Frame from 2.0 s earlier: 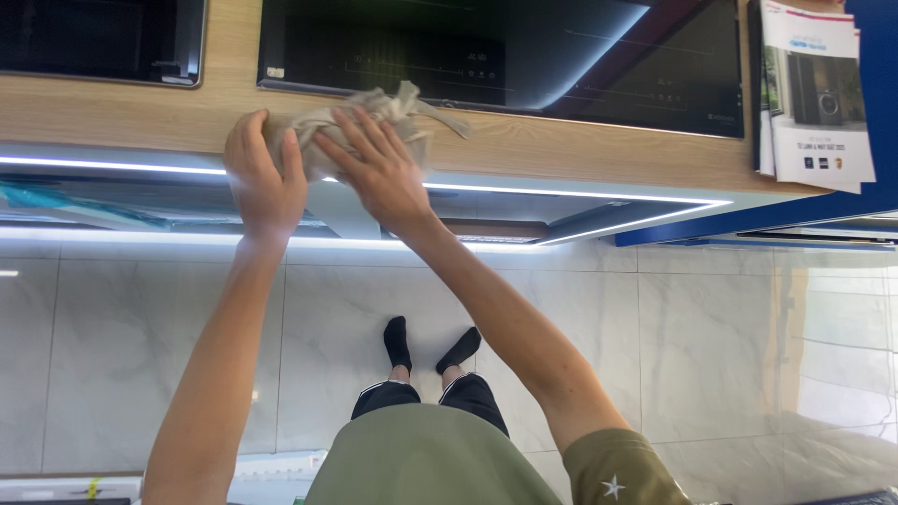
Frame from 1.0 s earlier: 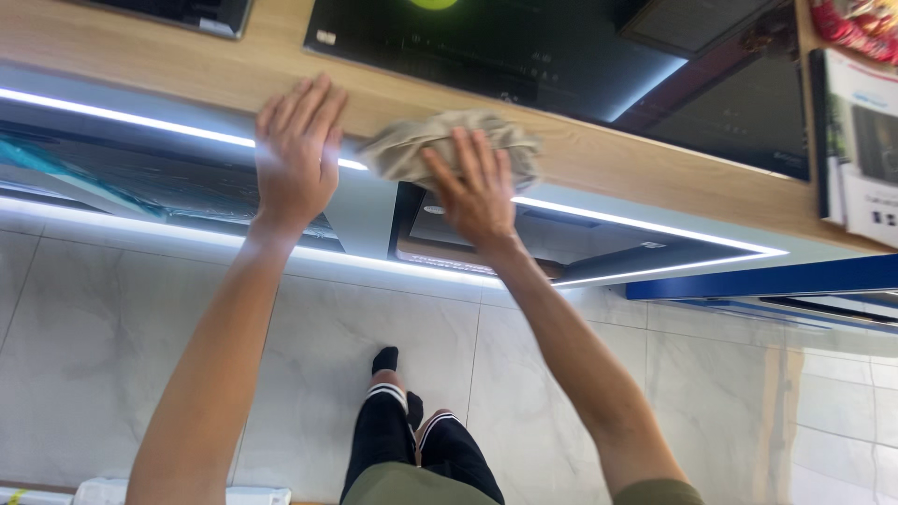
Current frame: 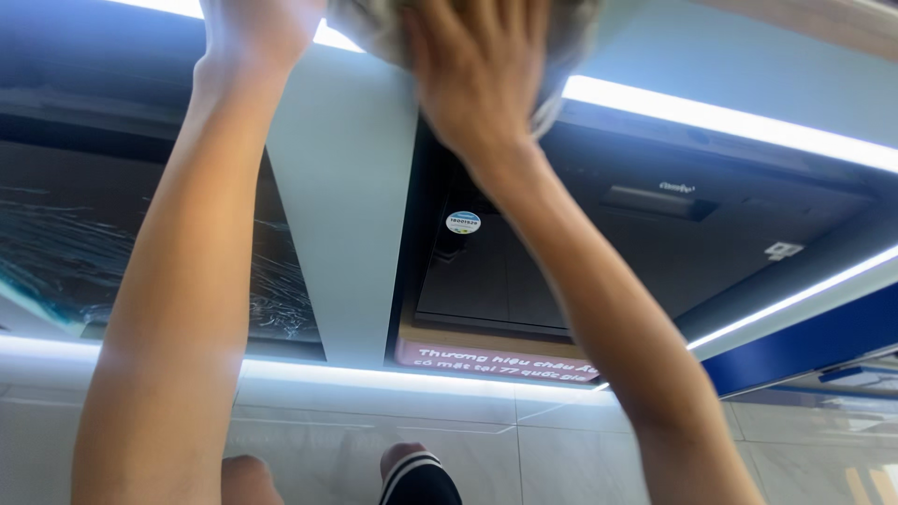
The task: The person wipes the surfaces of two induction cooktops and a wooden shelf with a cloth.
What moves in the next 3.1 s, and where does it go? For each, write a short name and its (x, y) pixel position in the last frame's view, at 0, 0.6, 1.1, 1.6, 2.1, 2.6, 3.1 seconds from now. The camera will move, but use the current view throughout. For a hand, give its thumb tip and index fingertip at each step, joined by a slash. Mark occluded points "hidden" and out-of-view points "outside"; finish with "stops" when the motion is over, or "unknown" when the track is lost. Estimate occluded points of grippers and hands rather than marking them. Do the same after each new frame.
beige-grey cloth: (470, 35) outside (714, 62) (558, 15) outside outside outside
right hand: (423, 23)/outside outside (630, 65)/outside (492, 41)/outside outside outside (788, 5)/outside

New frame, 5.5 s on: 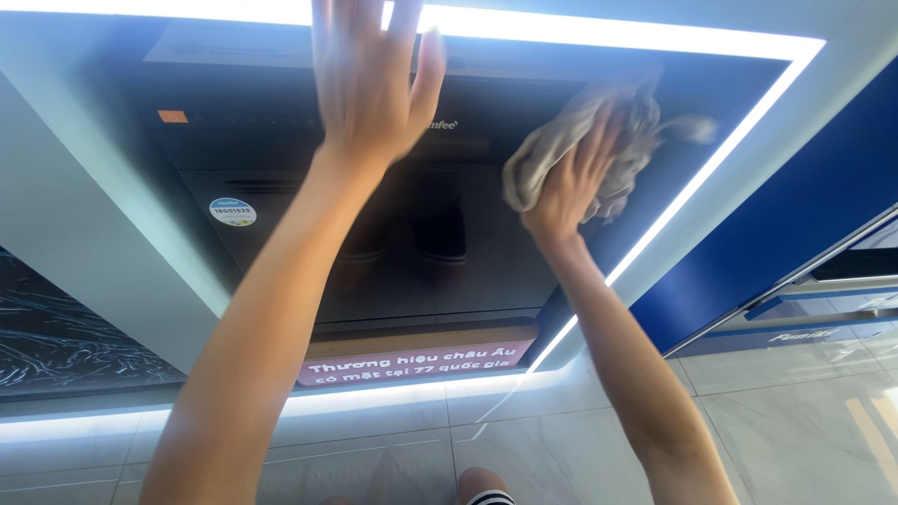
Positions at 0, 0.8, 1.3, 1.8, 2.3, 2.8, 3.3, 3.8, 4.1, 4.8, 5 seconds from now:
beige-grey cloth: (589, 151) (407, 156) (469, 197) (368, 188) (411, 179) (615, 187) (541, 171) (569, 186) (564, 188) (559, 176) (507, 225)
left hand: (425, 37)/outside (298, 184)/(265, 138) (363, 218)/(355, 180) (354, 232)/(320, 196) (338, 225)/(313, 189) (333, 214)/(295, 178) (485, 211)/(489, 170) (546, 195)/(548, 173) (522, 185)/(541, 162) (451, 173)/(463, 136) (451, 171)/(465, 132)
right hand: (520, 155)/(583, 118) (375, 183)/(384, 170) (415, 207)/(433, 169) (345, 223)/(342, 200) (386, 214)/(399, 205) (581, 172)/(625, 157) (502, 188)/(514, 150) (556, 216)/(598, 192) (525, 217)/(548, 178) (533, 168)/(585, 130) (483, 234)/(509, 194)

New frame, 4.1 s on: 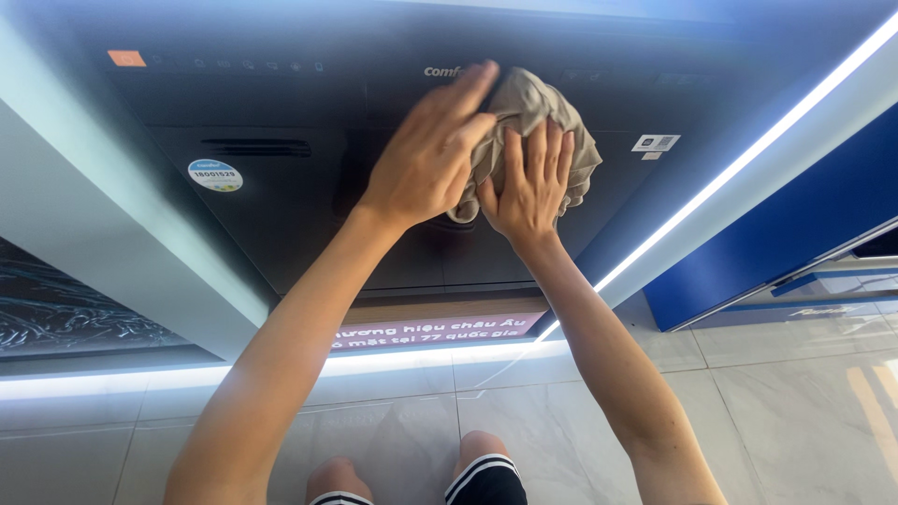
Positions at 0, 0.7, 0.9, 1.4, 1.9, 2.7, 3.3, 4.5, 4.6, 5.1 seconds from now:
beige-grey cloth: (530, 137) (519, 125) (467, 182) (593, 131) (392, 201) (398, 149) (423, 146) (481, 220) (508, 177) (508, 252)
left hand: (471, 138)/(491, 108) (388, 123)/(394, 75) (386, 121)/(394, 70) (382, 128)/(397, 82) (320, 160)/(295, 111) (307, 172)/(278, 124) (328, 176)/(295, 127) (378, 182)/(353, 136) (382, 184)/(359, 138) (427, 184)/(445, 149)
right hand: (487, 172)/(511, 127) (492, 114)/(548, 65) (442, 192)/(465, 146) (561, 132)/(634, 91) (370, 210)/(343, 179) (383, 153)/(330, 149) (417, 140)/(393, 130) (489, 220)/(443, 229) (491, 170)/(463, 166) (498, 268)/(475, 248)

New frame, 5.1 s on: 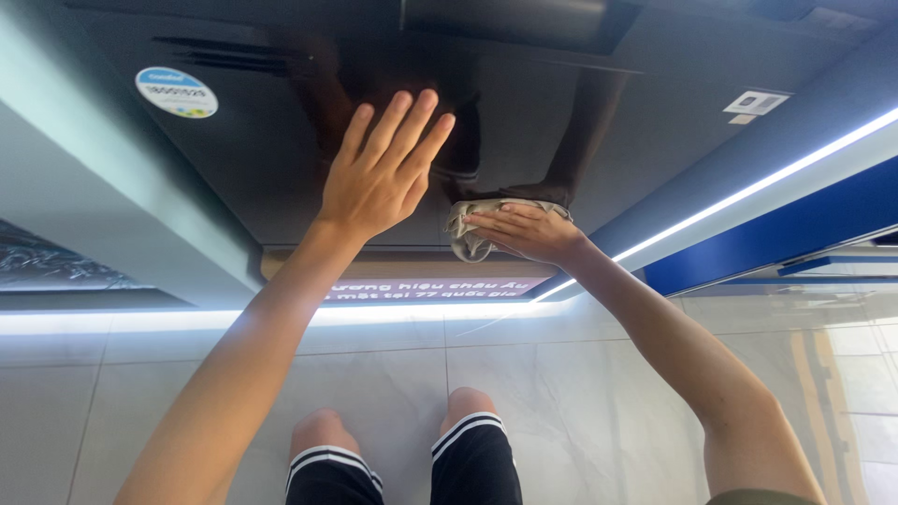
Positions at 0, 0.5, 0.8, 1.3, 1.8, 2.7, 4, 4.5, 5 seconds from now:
beige-grey cloth: (505, 227) (622, 143) (571, 195) (691, 142) (676, 119) (627, 175) hidden hidden hidden
left hand: (424, 153)/(449, 117) (428, 157)/(448, 123) (432, 164)/(455, 126) (427, 167)/(450, 130) (418, 162)/(426, 118) (539, 186)/(578, 134) unknown
right hand: (492, 242)/(470, 220) (590, 152)/(643, 118) (539, 201)/(596, 172) (679, 125)/(758, 111) (665, 144)/(725, 80) (594, 163)/(683, 131) unknown

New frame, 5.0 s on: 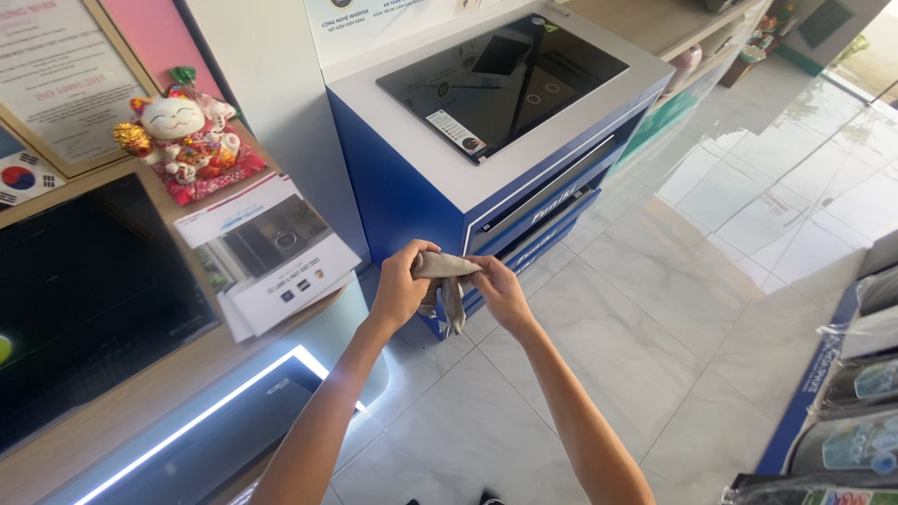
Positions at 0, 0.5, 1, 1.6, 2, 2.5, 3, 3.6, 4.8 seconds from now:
beige-grey cloth: (446, 281) (431, 195) (424, 188) (379, 165) (369, 153) (371, 170) (356, 155) (335, 132) (364, 166)
left hand: (433, 272)/(434, 247) (426, 177)/(420, 169) (408, 139)/(386, 131) (399, 157)/(390, 155) (384, 137)/(363, 117) (385, 153)/(366, 143) (369, 137)/(349, 122) (351, 116)/(328, 101) (382, 153)/(359, 135)
right hand: (473, 273)/(466, 268) (439, 196)/(446, 174) (426, 169)/(423, 169) (428, 159)/(424, 144) (426, 162)/(417, 137) (425, 164)/(416, 141) (424, 163)/(413, 139) (422, 161)/(413, 137) (417, 156)/(410, 132)

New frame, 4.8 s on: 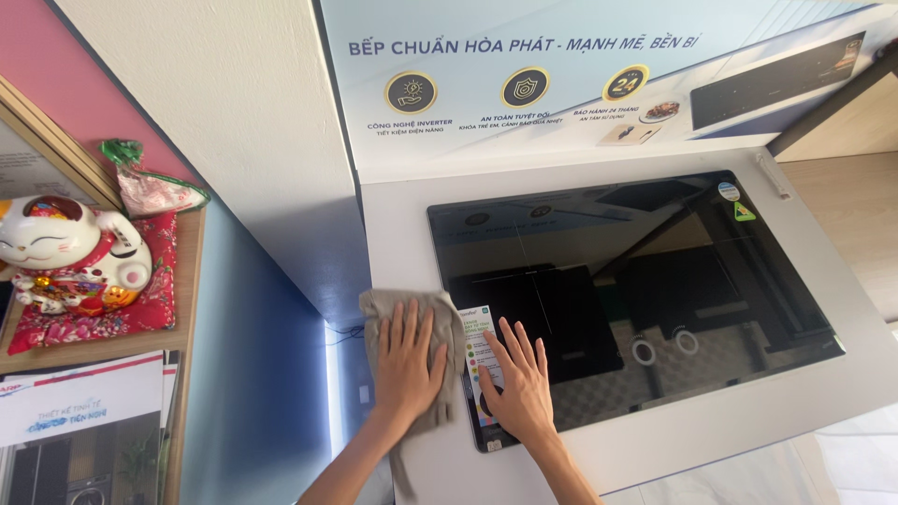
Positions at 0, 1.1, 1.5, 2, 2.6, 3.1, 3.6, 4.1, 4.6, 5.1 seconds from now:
beige-grey cloth: (410, 353) (406, 279) (405, 271) (403, 258) (420, 290) (404, 260) (423, 315) (427, 353) (443, 423) (460, 466)
left hand: (440, 345)/(423, 308) (434, 267)/(418, 240) (434, 263)/(416, 236) (434, 246)/(415, 219) (448, 284)/(430, 259) (432, 247)/(414, 223) (451, 309)/(432, 282) (453, 337)/(432, 313) (470, 401)/(447, 371) (495, 454)/(471, 418)
right hand: (482, 370)/(488, 333) (473, 371)/(477, 332) (473, 372)/(478, 332) (474, 368)/(479, 329) (477, 368)/(479, 326) (469, 342)/(467, 305) (479, 347)/(475, 309) (479, 343)/(472, 311) (487, 343)/(481, 317) (495, 346)/(491, 321)

